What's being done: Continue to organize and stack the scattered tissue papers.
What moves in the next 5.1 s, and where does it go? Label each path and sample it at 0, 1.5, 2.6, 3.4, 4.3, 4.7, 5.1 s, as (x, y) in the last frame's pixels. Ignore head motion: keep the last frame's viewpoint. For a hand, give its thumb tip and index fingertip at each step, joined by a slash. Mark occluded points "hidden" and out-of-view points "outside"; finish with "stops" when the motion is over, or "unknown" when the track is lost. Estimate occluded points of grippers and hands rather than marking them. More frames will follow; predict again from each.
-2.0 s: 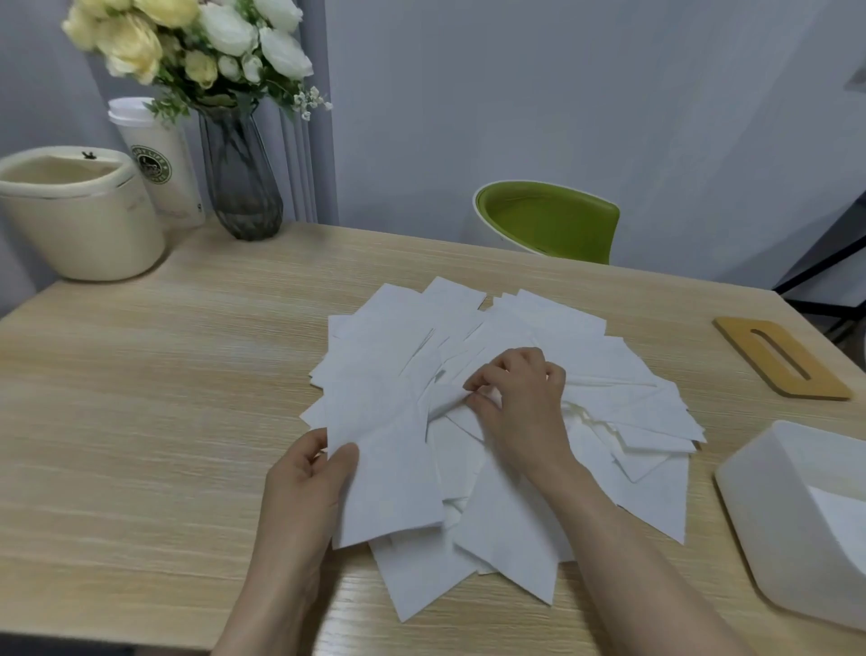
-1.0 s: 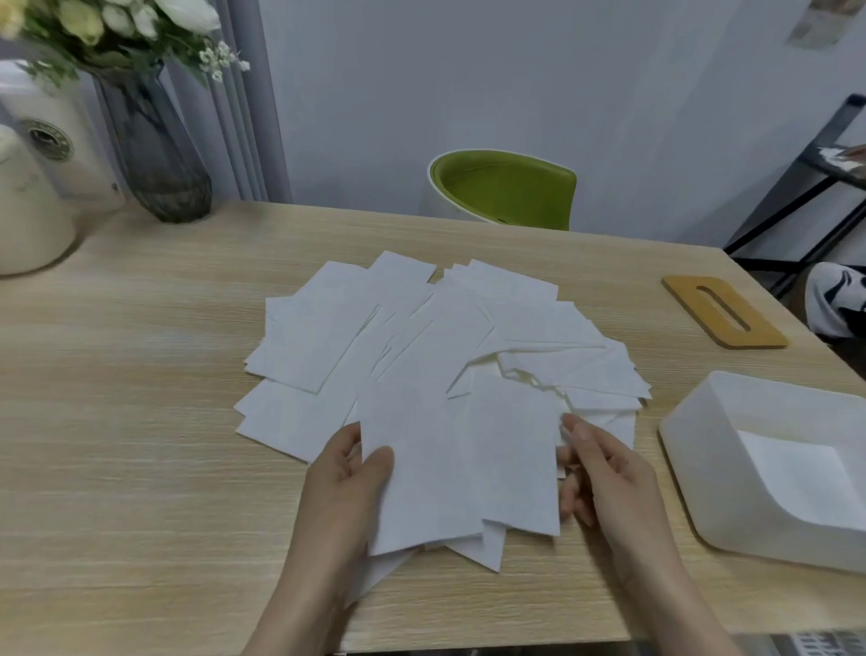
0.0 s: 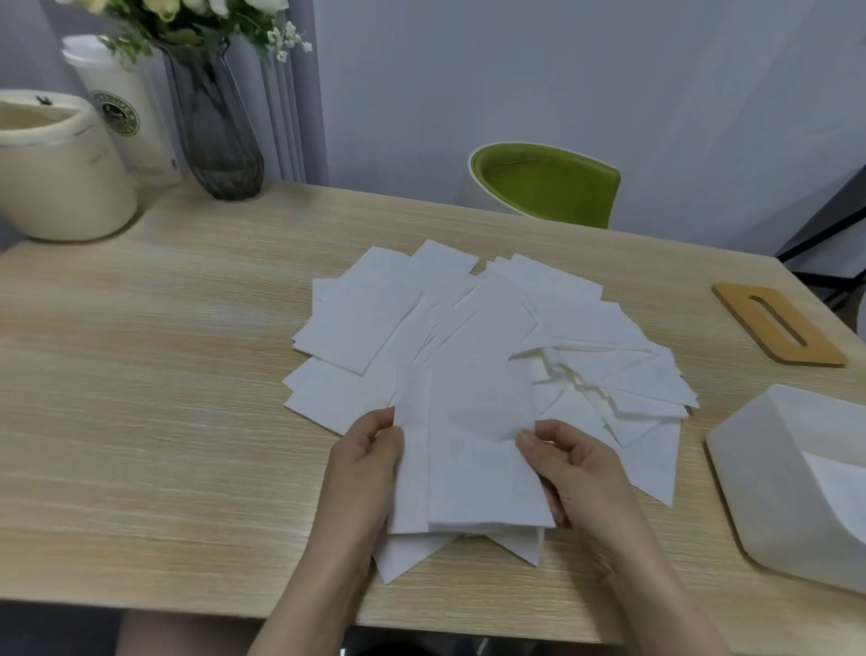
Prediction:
stack of white tissues: (453, 449) (446, 447) (466, 450) (465, 452) (448, 425) (454, 433) (461, 439)
white tissue sheet: hidden (548, 379) (596, 485) (600, 487) (537, 460) (549, 470) (558, 409)
left hand: (398, 435)/(426, 417) (399, 431)/(418, 416) (423, 432)/(436, 414) (423, 431)/(433, 415) (412, 411)/(424, 393) (418, 420)/(433, 407) (434, 417)/(442, 402)
right hand: (517, 435)/(510, 444) (562, 365)/(567, 368) (623, 497)/(636, 500) (643, 466)/(634, 437) (605, 416)/(610, 416) (560, 418)/(560, 418) (586, 387)/(583, 390)

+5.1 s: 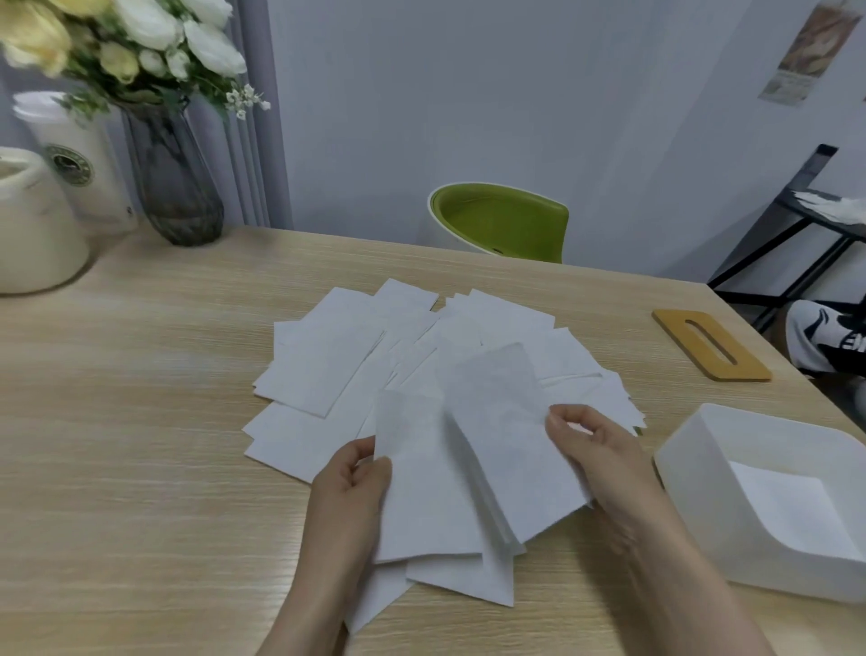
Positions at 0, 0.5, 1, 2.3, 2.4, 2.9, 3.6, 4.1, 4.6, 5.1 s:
stack of white tissues: (424, 476) (432, 480) (427, 475) (394, 476) (393, 476) (393, 478) (393, 479) (394, 478) (397, 478) (410, 481)
white tissue sheet: (514, 440) (455, 480) (430, 475) hidden hidden hidden hidden hidden hidden hidden
white tissue sheet: (474, 575) (474, 575) (474, 575) (475, 527) (472, 528) (465, 537) (513, 464) (525, 490) (529, 498) (508, 452)
left hand: (396, 456)/(404, 441) (390, 455)/(402, 446) (385, 443)/(405, 442) (365, 463)/(382, 458) (365, 465)/(381, 459) (364, 464)/(383, 458) (363, 466)/(380, 455) (366, 467)/(385, 458) (369, 466)/(391, 459) (381, 466)/(400, 461)
right hand: (538, 417)/(536, 420) (482, 464)/(483, 471) (457, 459)/(456, 468) (479, 461)/(495, 427) (477, 466)/(494, 430) (457, 465)/(476, 445) (564, 433)/(579, 446) (570, 468)/(570, 459) (554, 479)/(555, 484) (534, 463)/(531, 468)

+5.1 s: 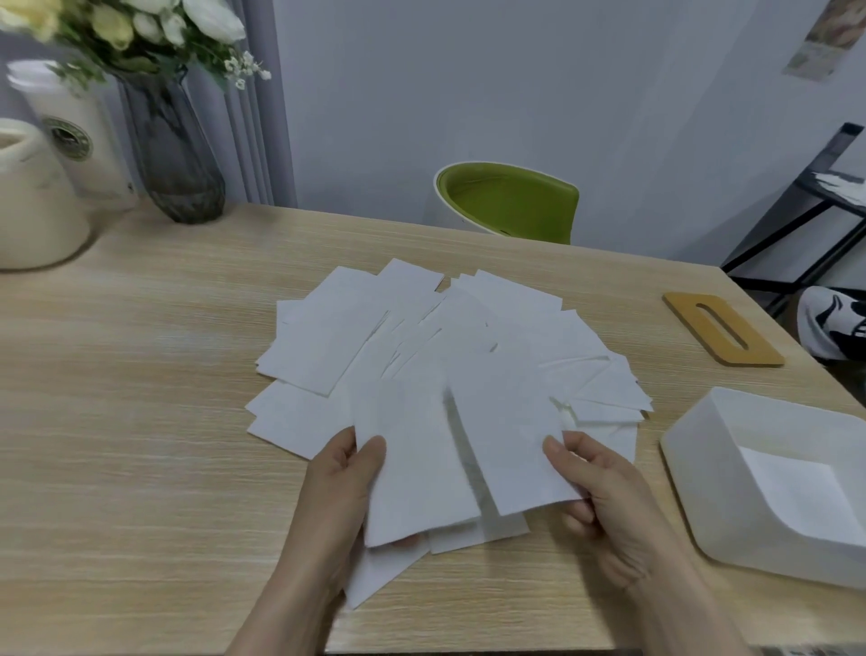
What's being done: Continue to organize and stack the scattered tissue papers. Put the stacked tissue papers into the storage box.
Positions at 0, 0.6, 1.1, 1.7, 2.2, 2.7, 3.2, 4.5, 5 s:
stack of white tissues: (411, 460) (404, 459) (407, 458) (408, 455) (416, 460) (430, 432) (477, 412) (805, 477) (799, 493)
white tissue sheet: (511, 433) (411, 449) (407, 457) hidden hidden hidden hidden hidden hidden
left hand: (383, 445)/(402, 440) (357, 425)/(386, 442) (369, 434)/(394, 436) (372, 423)/(396, 418) (397, 439)/(405, 419) (394, 418)/(393, 409) (413, 409)/(420, 369) (781, 474)/(759, 435) (785, 481)/(729, 473)
right hand: (538, 444)/(534, 449) (439, 453)/(440, 461) (429, 464)/(427, 470) (429, 454)/(468, 393) (430, 476)/(457, 402) (479, 451)/(476, 404) (538, 433)/(532, 398) outside/(839, 477) outside/(825, 486)

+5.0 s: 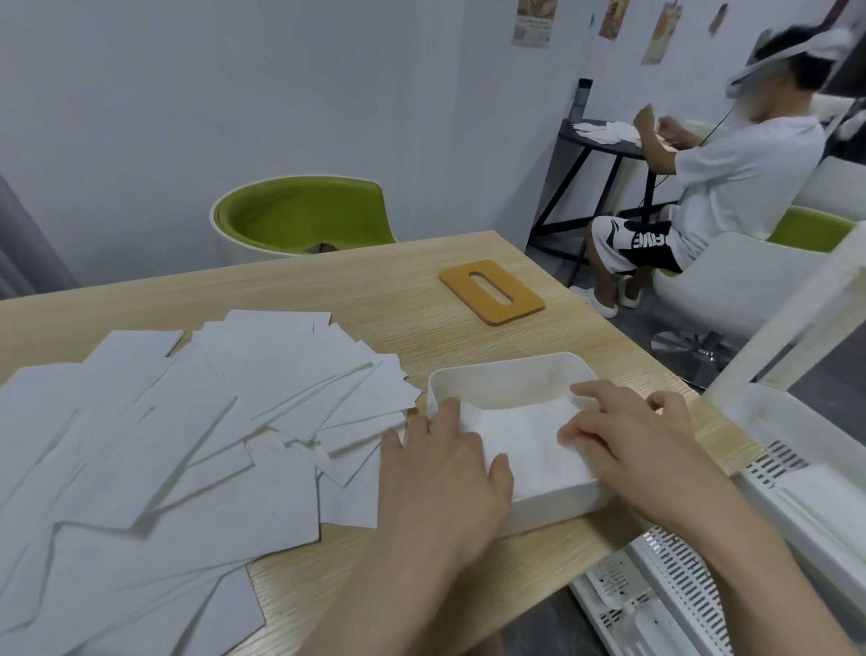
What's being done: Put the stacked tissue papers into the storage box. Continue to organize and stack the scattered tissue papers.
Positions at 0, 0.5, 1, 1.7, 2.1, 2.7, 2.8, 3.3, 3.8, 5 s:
stack of white tissues: (528, 444) (524, 448) (510, 450) (516, 445) stops
white tissues, small stack: (146, 456) (146, 456) (146, 456) (146, 456) (146, 456) (109, 476) (110, 481) (121, 555) (39, 617) outside
left hand: (496, 446)/(473, 448) (497, 441)/(466, 466) (489, 441)/(465, 398) (149, 550)/(174, 516) (119, 586)/(143, 541) (89, 586)/(79, 558) (80, 580)/(40, 555) (57, 578)/(79, 578) outside outside
right hand: (577, 415)/(550, 426) (567, 424)/(546, 450) (542, 424)/(522, 423) (285, 504)/(269, 474) (192, 531)/(198, 470) (137, 499)/(129, 507) (156, 494)/(141, 513) (163, 488)/(175, 495) (82, 569)/(82, 569) (6, 467)/(35, 391)

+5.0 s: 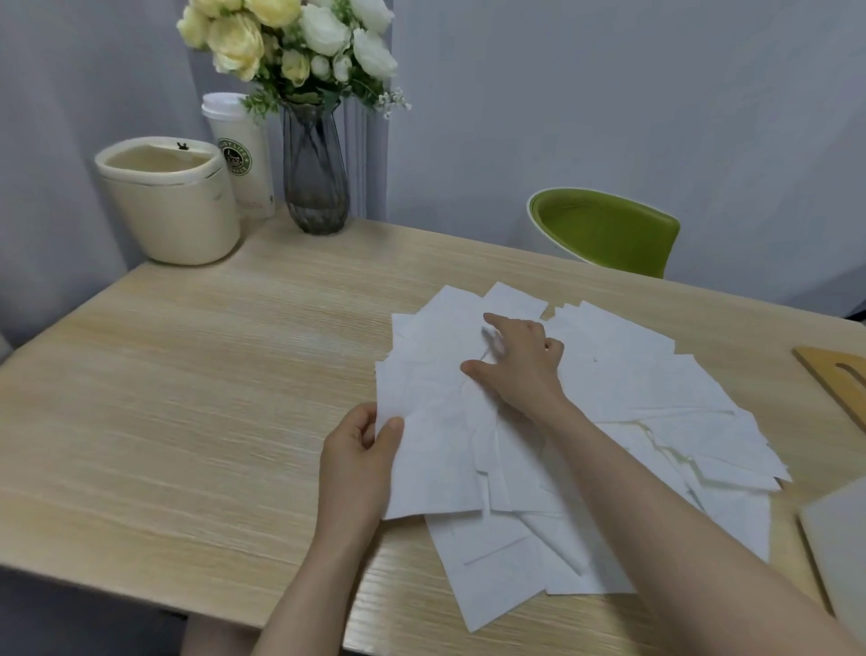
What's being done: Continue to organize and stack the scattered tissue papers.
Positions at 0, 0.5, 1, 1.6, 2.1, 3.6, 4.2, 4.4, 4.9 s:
white tissues, small stack: (428, 440) (428, 441) (425, 439) (474, 460) (475, 468) (482, 471) (504, 470) stops
white tissue sheet: (440, 345) (440, 345) (449, 346) (561, 444) (592, 429) hidden hidden hidden hidden
white tissue sheet: hidden hidden hidden hidden hidden (597, 396) (614, 384) (606, 383) (644, 436)
left hand: (398, 421)/(408, 417) (399, 420)/(410, 416) (394, 419)/(406, 413) (442, 438)/(458, 443) (438, 441)/(461, 434) (455, 447)/(465, 430) (481, 443)/(490, 429) stops
right hand: (464, 356)/(486, 311) (469, 343)/(487, 309) (483, 348)/(491, 328) (586, 405)/(595, 414) (622, 427)/(616, 433) (609, 425)/(615, 406) (578, 425)/(584, 412) (593, 420)/(591, 421) (664, 529)/(650, 516)

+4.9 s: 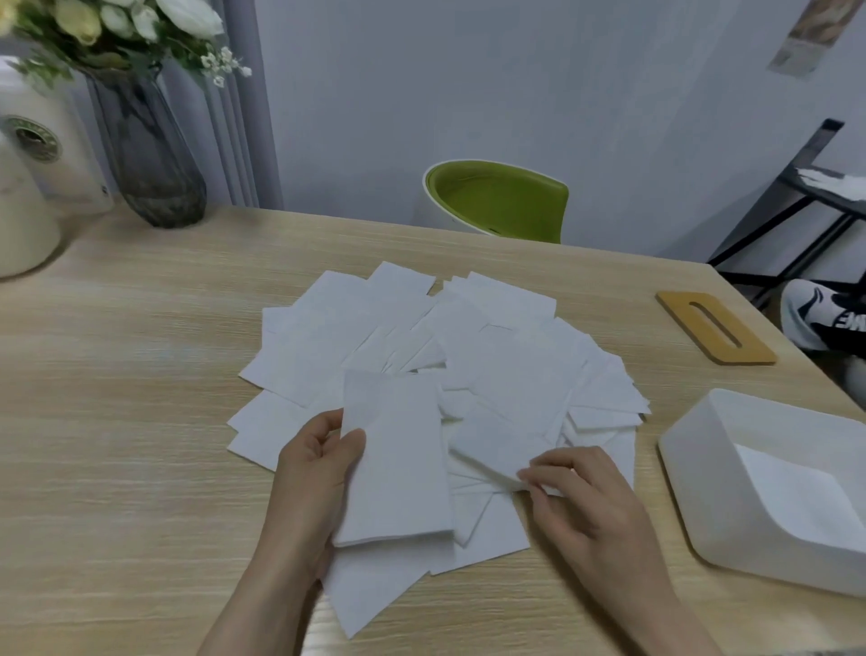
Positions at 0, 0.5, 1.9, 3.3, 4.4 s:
white tissues, small stack: (394, 457) (426, 465) stops
white tissue sheet: (514, 399) (534, 400) (546, 389) (560, 434) (429, 460)
left hand: (363, 435)/(372, 418) (396, 437)/(405, 422) (396, 441)/(402, 424) (397, 440)/(403, 423) (387, 432)/(399, 416)
right hand: (535, 486)/(525, 475) (552, 476)/(558, 451) (557, 446)/(557, 439) (581, 428)/(578, 432) (451, 446)/(457, 447)

